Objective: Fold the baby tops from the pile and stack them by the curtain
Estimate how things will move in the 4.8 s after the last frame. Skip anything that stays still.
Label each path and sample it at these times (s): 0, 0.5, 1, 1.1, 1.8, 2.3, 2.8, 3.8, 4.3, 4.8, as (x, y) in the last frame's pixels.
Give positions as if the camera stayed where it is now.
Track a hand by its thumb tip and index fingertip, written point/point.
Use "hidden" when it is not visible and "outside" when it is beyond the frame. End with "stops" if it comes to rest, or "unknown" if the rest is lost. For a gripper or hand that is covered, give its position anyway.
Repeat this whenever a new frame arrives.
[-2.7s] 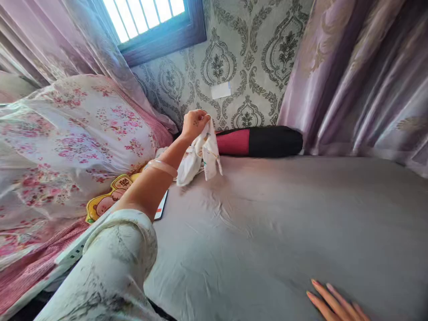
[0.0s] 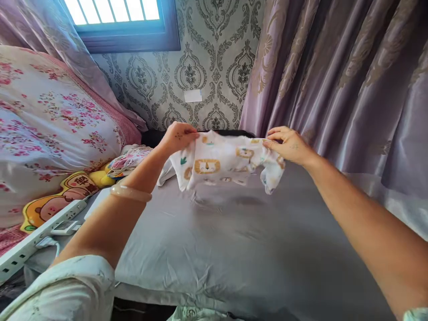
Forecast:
white lion-print baby top: (224, 160) (226, 157) (231, 161) (233, 162) (234, 211) (229, 224) (227, 208) (229, 207) stops
plain white baby garment: (166, 171) (166, 171) (166, 171) (166, 171) (166, 171) (166, 171) (166, 171) (166, 171) (183, 154) (170, 143)
right hand: (266, 133)/(267, 137) (259, 132)/(262, 135) (264, 133)/(264, 138) (266, 134)/(265, 138) (278, 148)/(279, 154) (252, 185)/(254, 187) (247, 175)/(249, 176) (236, 172)/(238, 174) stops

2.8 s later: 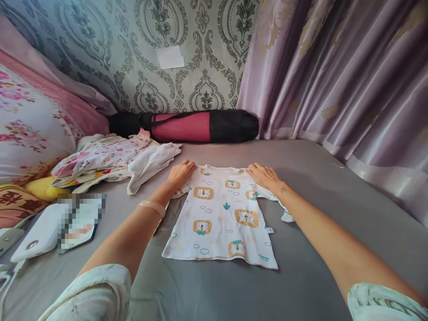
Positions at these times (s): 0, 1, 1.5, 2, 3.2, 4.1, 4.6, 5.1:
white lion-print baby top: (223, 214) (225, 211) (227, 209) (227, 209) (224, 203) stops
plain white baby garment: (152, 162) (152, 162) (158, 156) (138, 136) (118, 145) stops
left hand: (196, 168)/(194, 169) (208, 167)/(203, 167) (161, 166)/(145, 153) (119, 130)/(113, 121) (166, 202)/(161, 202) (144, 194)/(139, 192) (135, 181)/(134, 180) (130, 184)/(130, 180)
right hand: (248, 172)/(250, 172) (234, 167)/(236, 168) (234, 167)/(236, 167) (234, 167)/(236, 167) (191, 175)/(188, 171) (185, 178)/(187, 172) (185, 179)/(187, 170) (181, 180)/(188, 170)

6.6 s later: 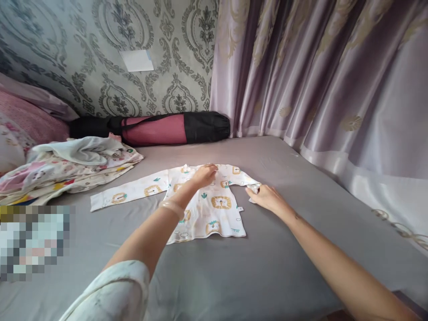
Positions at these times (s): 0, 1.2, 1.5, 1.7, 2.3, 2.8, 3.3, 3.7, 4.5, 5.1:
left hand: (214, 172)/(219, 171) (229, 178)/(226, 168) (231, 180)/(226, 168) (232, 180)/(227, 168) (232, 180)/(227, 168) (232, 180)/(227, 168) (231, 177)/(227, 167) (244, 225)/(239, 215) (245, 229)/(245, 232) (193, 211)/(202, 208)
right hand: (248, 190)/(255, 197) (269, 172)/(277, 173) unknown

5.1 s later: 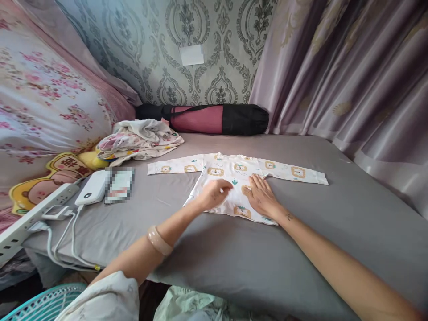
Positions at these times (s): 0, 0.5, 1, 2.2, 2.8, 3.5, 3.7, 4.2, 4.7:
right hand: (245, 188)/(249, 178) (229, 209)/(224, 195) (233, 207)/(225, 195) (279, 169)/(276, 168) (313, 176)/(319, 178) (313, 136)/(314, 133) (292, 133)/(292, 130) (267, 139)/(265, 138) (231, 151)/(228, 151)

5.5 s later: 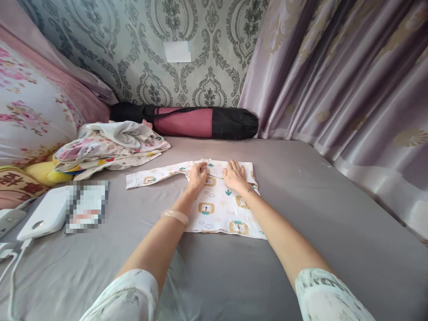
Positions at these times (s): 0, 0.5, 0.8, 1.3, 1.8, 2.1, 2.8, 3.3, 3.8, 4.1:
left hand: (205, 168)/(207, 164) (201, 170)/(205, 164) (213, 171)/(212, 161) (218, 173)/(215, 165) (218, 173)/(212, 165) (218, 173)/(212, 165) (217, 172)/(209, 164) (217, 172)/(209, 164) (216, 172)/(208, 165) (207, 192)/(204, 180)
right hand: (225, 169)/(228, 162) (221, 172)/(224, 164) (221, 171)/(223, 163) (222, 172)/(222, 164) (233, 171)/(240, 164) (239, 171)/(249, 165) (236, 171)/(244, 164) (228, 170)/(231, 163) (221, 170)/(222, 162) (210, 172)/(211, 164)

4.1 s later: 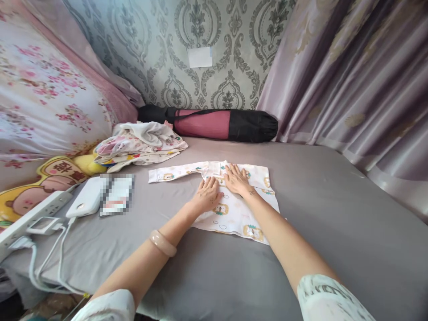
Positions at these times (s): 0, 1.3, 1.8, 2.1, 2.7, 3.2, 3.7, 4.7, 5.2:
left hand: (221, 194)/(218, 182) (158, 174)/(151, 176) (156, 156)/(154, 156) (156, 146)/(156, 149) (166, 132)/(166, 134) (214, 138)/(212, 141) (216, 165)/(216, 160) (210, 181)/(211, 176) (222, 170)/(225, 169)
right hand: (225, 174)/(226, 167) (210, 169)/(210, 165) (204, 171)/(207, 163) (199, 173)/(207, 163) (196, 176)/(205, 161) (238, 163)/(233, 163) (255, 161)/(241, 165) (262, 177)/(261, 174) (226, 173)/(225, 164)

